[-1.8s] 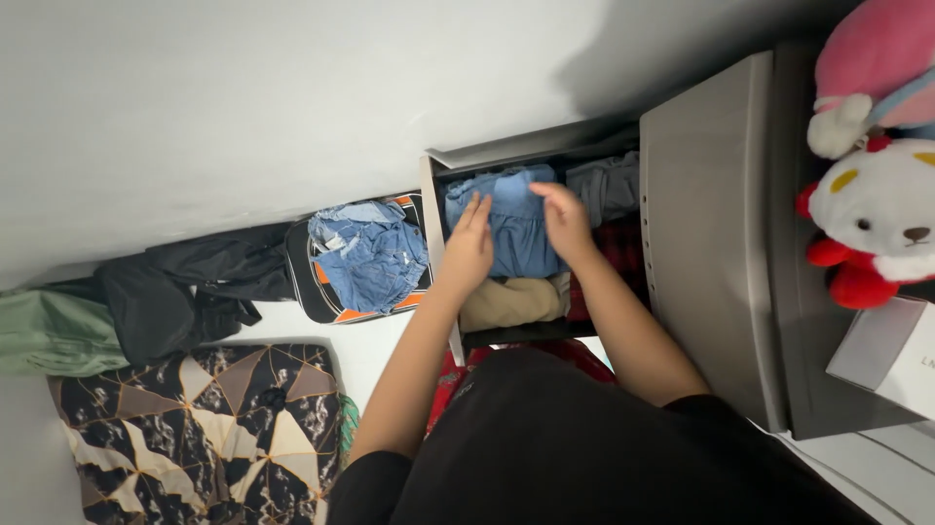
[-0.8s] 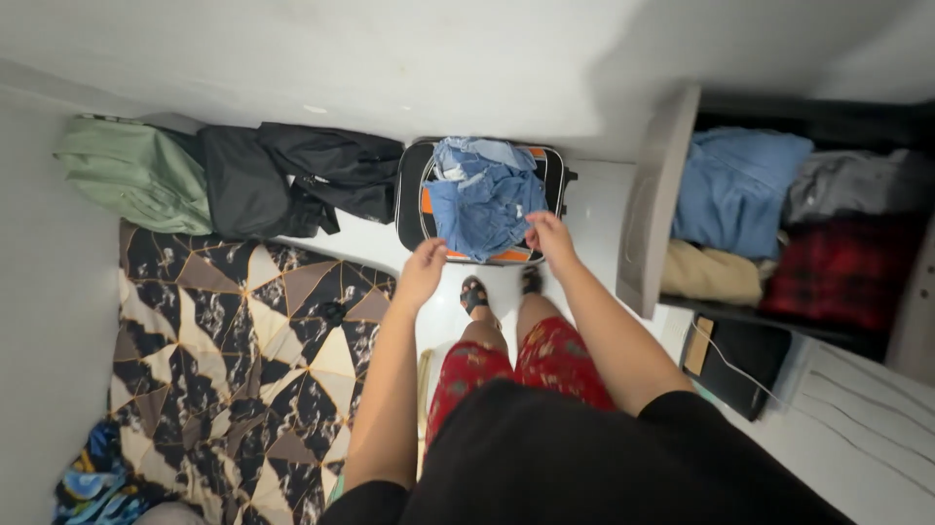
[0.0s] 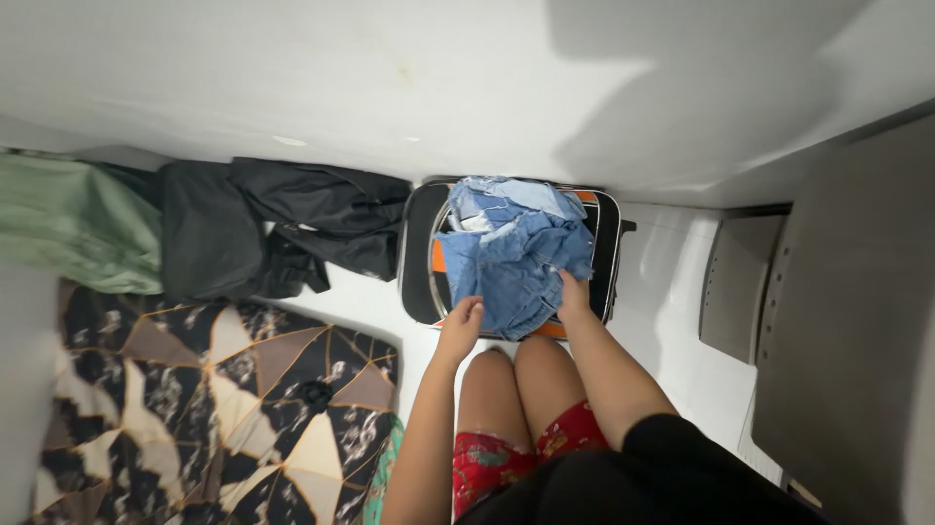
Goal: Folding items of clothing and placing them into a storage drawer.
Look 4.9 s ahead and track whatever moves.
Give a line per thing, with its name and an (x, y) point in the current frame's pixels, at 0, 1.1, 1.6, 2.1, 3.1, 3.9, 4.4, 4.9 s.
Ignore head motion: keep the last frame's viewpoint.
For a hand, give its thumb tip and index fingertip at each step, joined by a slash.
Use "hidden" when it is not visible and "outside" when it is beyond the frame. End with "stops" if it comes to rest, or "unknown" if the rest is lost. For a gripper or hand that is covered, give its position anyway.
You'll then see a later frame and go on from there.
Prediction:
frayed light blue denim shorts: (514, 258) (433, 376) (442, 387) (496, 362) (510, 365) (532, 376) (539, 382) (505, 391)
left hand: (479, 307)/(480, 299) (388, 502)/(389, 480) outside outside (529, 493)/(524, 476) (545, 505)/(554, 485) (562, 510)/(545, 484) (541, 497)/(538, 506)
right hand: (561, 269)/(565, 261) (520, 369)/(507, 353) (477, 354)/(461, 338) (539, 371)/(511, 346) (537, 426)/(532, 429) (534, 422)/(530, 430) (545, 444)/(534, 441) (554, 486)/(523, 476)

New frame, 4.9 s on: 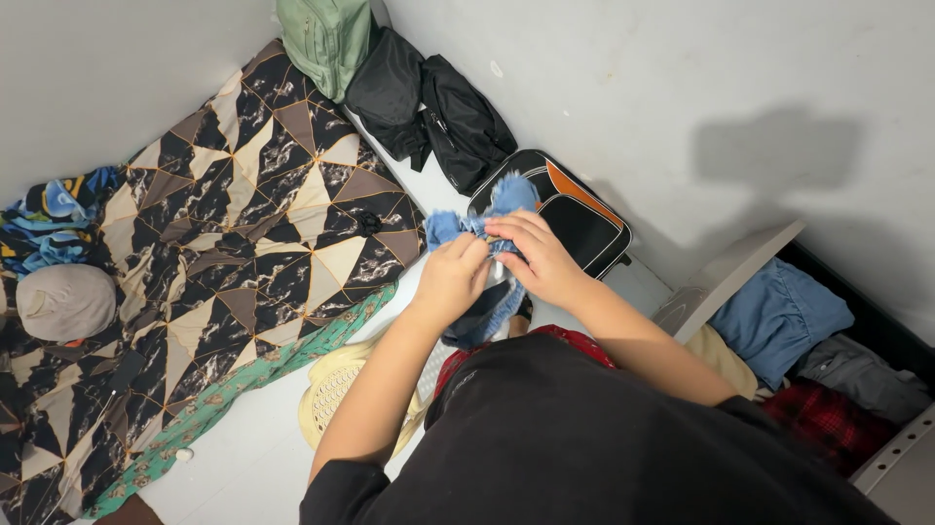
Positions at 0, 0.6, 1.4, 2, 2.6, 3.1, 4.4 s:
frayed light blue denim shorts: (488, 262) (509, 275) (513, 224) (490, 251) (502, 265) (509, 239) (513, 245)
left hand: (488, 264)/(485, 258) (497, 269)/(503, 249) (520, 279)/(526, 261) (479, 255)/(481, 239) (428, 264)/(433, 233) (404, 267)/(399, 243) (396, 265)/(388, 239)
right hand: (501, 261)/(489, 232) (516, 247)/(500, 230) (533, 257)/(526, 242) (516, 264)/(508, 232) (562, 236)/(552, 222) (608, 211)/(611, 198) (606, 204)/(604, 178)

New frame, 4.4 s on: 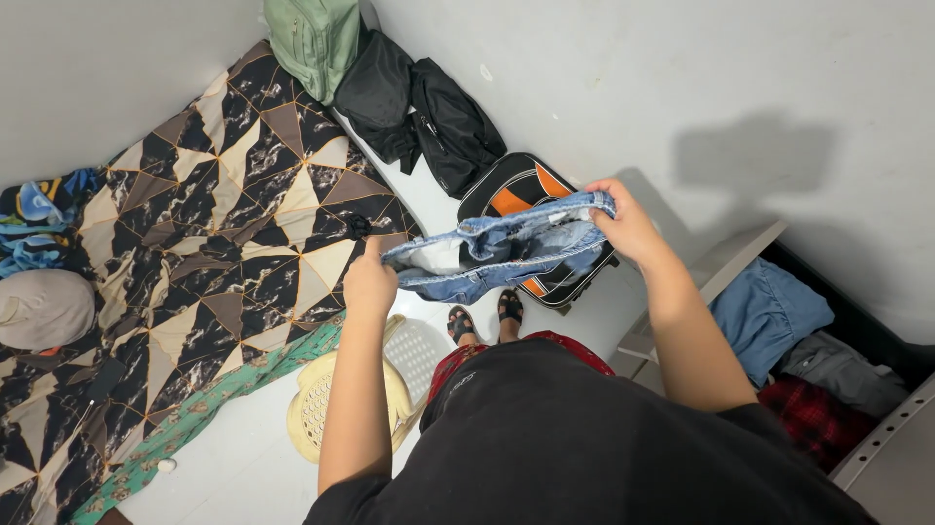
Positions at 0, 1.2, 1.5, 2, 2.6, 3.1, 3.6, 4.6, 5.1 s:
frayed light blue denim shorts: (501, 249) (505, 250) (506, 235) (522, 229) (492, 226) (489, 219) (488, 269) (493, 242) (498, 226)
left hand: (384, 267)/(376, 242) (377, 270)/(386, 267) (403, 292)/(402, 255) (427, 241)/(428, 248) (482, 240)/(478, 226) (500, 248)/(472, 214) (471, 250)/(479, 217) (454, 222)/(457, 195) (382, 224)/(445, 209)
right hand: (593, 210)/(591, 186) (626, 217)/(614, 209) (620, 225)/(615, 208) (622, 175)/(621, 173) (531, 222)/(544, 212) (509, 252)/(488, 232) (495, 253)/(498, 215) (530, 234)/(524, 232) (558, 215)/(540, 202)

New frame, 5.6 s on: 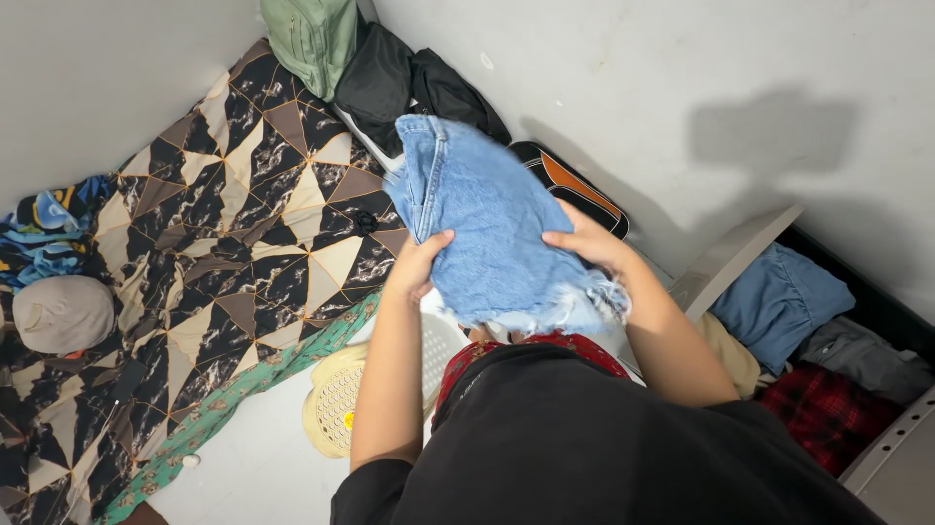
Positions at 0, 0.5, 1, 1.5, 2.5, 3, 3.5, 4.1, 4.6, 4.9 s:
frayed light blue denim shorts: (497, 230) (490, 223) (499, 205) (500, 248) (499, 228) (491, 223) (501, 225) (535, 222) (539, 241) (518, 241)
left hand: (447, 234)/(454, 217) (445, 252)/(442, 215) (441, 246)/(440, 220) (435, 242)/(441, 222) (449, 257)/(452, 235) (464, 243)/(475, 236) (424, 245)/(445, 234) (451, 256)/(462, 243) (530, 243)/(511, 202) (476, 227)/(470, 196)
right hand: (540, 237)/(534, 202) (553, 214)/(537, 200) (569, 221)/(558, 184) (568, 211)/(555, 186) (617, 214)/(559, 192) (530, 252)/(549, 194) (600, 198)/(555, 178) (571, 204)/(529, 185) (539, 204)/(511, 180) (469, 227)/(460, 190)

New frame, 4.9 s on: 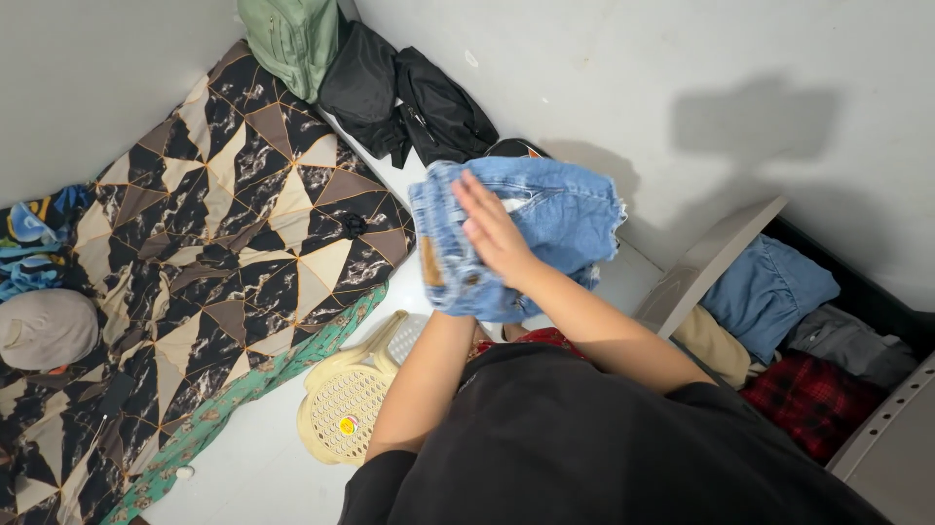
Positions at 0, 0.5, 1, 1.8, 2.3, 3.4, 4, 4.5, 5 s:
frayed light blue denim shorts: (514, 236) (486, 244) (454, 200) (479, 219) (504, 210) (514, 236) (491, 228) (505, 219) (512, 245)
left hand: (472, 222)/(466, 191) (377, 280)/(364, 248) (369, 261)/(382, 221) (379, 218)/(437, 202) (450, 231)/(454, 216) (470, 268)/(475, 232) (448, 252)/(456, 237) (447, 254)/(453, 219) (405, 229)/(447, 219)
right hand: (465, 222)/(456, 185) (512, 226)/(502, 202) (555, 232)/(485, 233) (545, 236)/(527, 227) (576, 218)/(548, 205) (577, 173)/(581, 160) (542, 230)/(542, 191) (558, 232)/(546, 210) (571, 212)/(574, 215)

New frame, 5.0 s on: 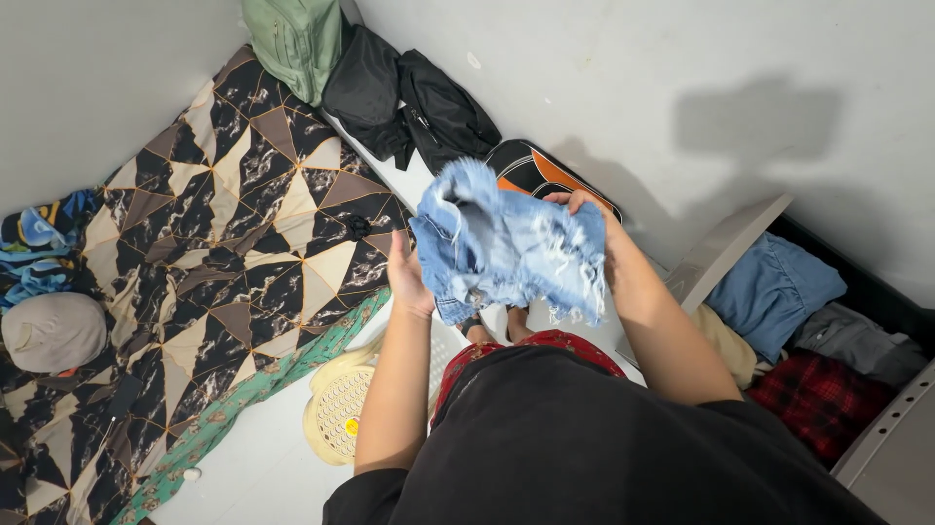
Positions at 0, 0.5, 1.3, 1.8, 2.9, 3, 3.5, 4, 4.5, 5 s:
frayed light blue denim shorts: (508, 245) (517, 275) (510, 239) (514, 245) (503, 239) (504, 240) (496, 210) (511, 230) (471, 196) (519, 237)
left hand: (401, 232)/(443, 221) (380, 214)/(450, 224) (446, 231)/(418, 195) (435, 233)/(446, 228) (439, 254)/(430, 227) (455, 256)/(457, 239) (469, 273)/(461, 231) (490, 226)/(422, 182) (436, 199)/(442, 183) (495, 222)/(506, 176)
right hand: (567, 211)/(569, 213) (572, 227)/(577, 233) (597, 186)/(555, 199) (560, 210)/(536, 209) (559, 241)/(556, 201) (560, 237)/(557, 198) (588, 210)/(552, 192) (561, 192)/(521, 182) (556, 183)/(516, 172) (546, 259)/(565, 245)

